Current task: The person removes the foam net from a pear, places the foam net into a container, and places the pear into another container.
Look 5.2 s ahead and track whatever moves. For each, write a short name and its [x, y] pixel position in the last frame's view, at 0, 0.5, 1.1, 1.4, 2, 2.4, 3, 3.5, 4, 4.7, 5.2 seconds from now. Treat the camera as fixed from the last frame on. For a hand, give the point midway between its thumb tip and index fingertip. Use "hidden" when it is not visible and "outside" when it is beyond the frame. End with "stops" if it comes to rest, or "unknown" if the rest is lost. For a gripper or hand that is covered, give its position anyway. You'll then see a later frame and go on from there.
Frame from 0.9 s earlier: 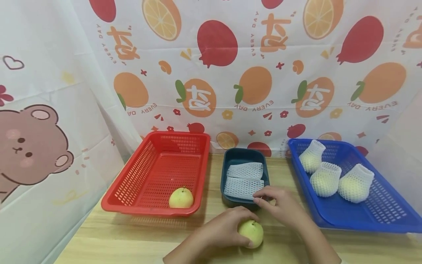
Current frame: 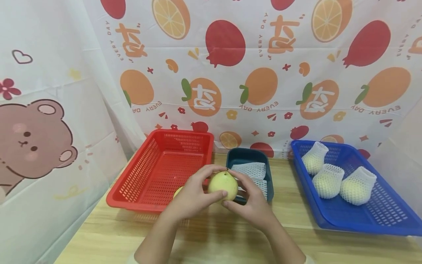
yellow pear: [223, 187] [195, 179] [160, 182] [161, 188] [162, 194] stops
left hand: [217, 182] [192, 175] [156, 178] [157, 185] [158, 192] [160, 194] [164, 178] [219, 178] [301, 200] [317, 216] [316, 217]
right hand: [214, 186] [184, 180] [173, 191] [173, 196] [173, 196] [175, 196] [209, 180] [299, 160] [333, 169] [322, 177] [322, 180]

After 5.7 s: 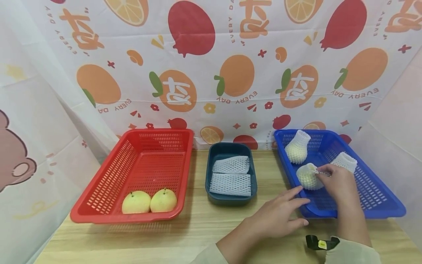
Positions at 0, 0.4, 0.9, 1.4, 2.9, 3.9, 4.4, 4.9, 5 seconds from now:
yellow pear: [310, 177] [313, 185] [318, 172] [263, 225] [234, 242] [234, 238] stops
white foam net: [311, 175] [313, 180] [321, 168] [264, 223] [233, 239] [233, 234] [241, 222] [230, 191] [232, 190]
left hand: [300, 212] [299, 213] [280, 202] [237, 205] [212, 216] [223, 219] [232, 207] [207, 181] [206, 180]
right hand: [307, 174] [309, 172] [321, 155] [252, 205] [222, 232] [224, 219] [226, 212] [226, 196] [229, 192]

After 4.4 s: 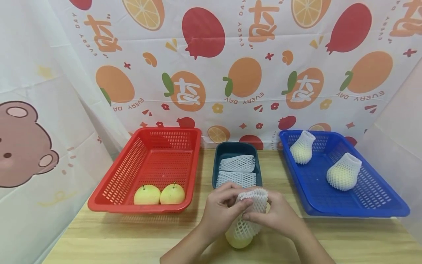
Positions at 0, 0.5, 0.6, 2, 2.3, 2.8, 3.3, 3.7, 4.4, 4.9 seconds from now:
yellow pear: [239, 233] [239, 232] [239, 232] [239, 232] [239, 232] [239, 232] [239, 232] [239, 232] [239, 224] [235, 211]
white foam net: [249, 213] [238, 185] [239, 184] [239, 181] [238, 180] [236, 181] stops
left hand: [240, 200] [216, 176] [215, 174] [225, 185] [232, 192] [231, 194] [230, 195] [228, 213] [235, 223] [230, 208]
right hand: [233, 205] [233, 190] [236, 187] [235, 175] [235, 175] [234, 195] [235, 191] [235, 189] [235, 187] [229, 188]

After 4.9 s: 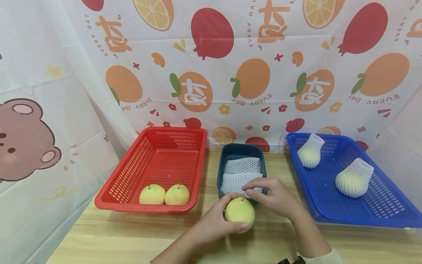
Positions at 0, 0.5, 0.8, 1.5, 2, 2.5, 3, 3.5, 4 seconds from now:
yellow pear: [240, 214] [238, 210] [237, 202] [208, 182] [181, 169] [142, 164] [140, 176] [141, 180] [139, 181]
left hand: [235, 211] [233, 204] [230, 199] [205, 177] [178, 163] [135, 160] [136, 174] [132, 173] [132, 166]
right hand: [234, 191] [229, 196] [228, 190] [204, 175] [181, 170] [165, 195] [164, 199] stops

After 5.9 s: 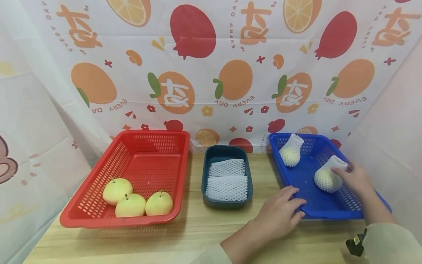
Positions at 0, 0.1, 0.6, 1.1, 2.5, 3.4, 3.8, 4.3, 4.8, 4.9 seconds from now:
yellow pear: [328, 179] [328, 179] [328, 180] [316, 171] [236, 236] stops
white foam net: [331, 174] [331, 174] [330, 176] [320, 166] [238, 231] [234, 232] [235, 232] [235, 230] [241, 220] [241, 218]
left hand: [295, 209] [296, 209] [295, 210] [292, 191] [228, 233] [218, 229] [220, 226] [225, 219] [232, 210] [233, 207]
right hand: [329, 164] [327, 168] [326, 174] [317, 163] [226, 222] [228, 220] [227, 221] [227, 216] [221, 214] [221, 212]

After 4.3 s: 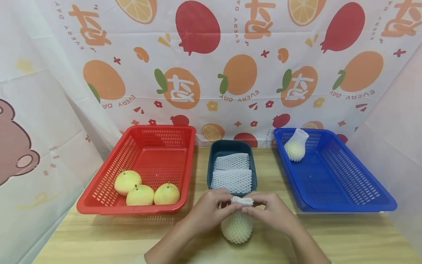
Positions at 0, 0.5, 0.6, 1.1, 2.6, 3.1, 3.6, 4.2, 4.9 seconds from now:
white foam net: [237, 219] [243, 210] [243, 208] [235, 186] [227, 165] [233, 150] [228, 160] [226, 167] [229, 164]
left hand: [228, 210] [235, 201] [236, 199] [232, 182] [210, 164] [209, 156] [225, 175] [225, 178] [234, 211]
right hand: [230, 207] [224, 205] [225, 203] [221, 198] [231, 166] [237, 150] [230, 155] [224, 172] [229, 163]

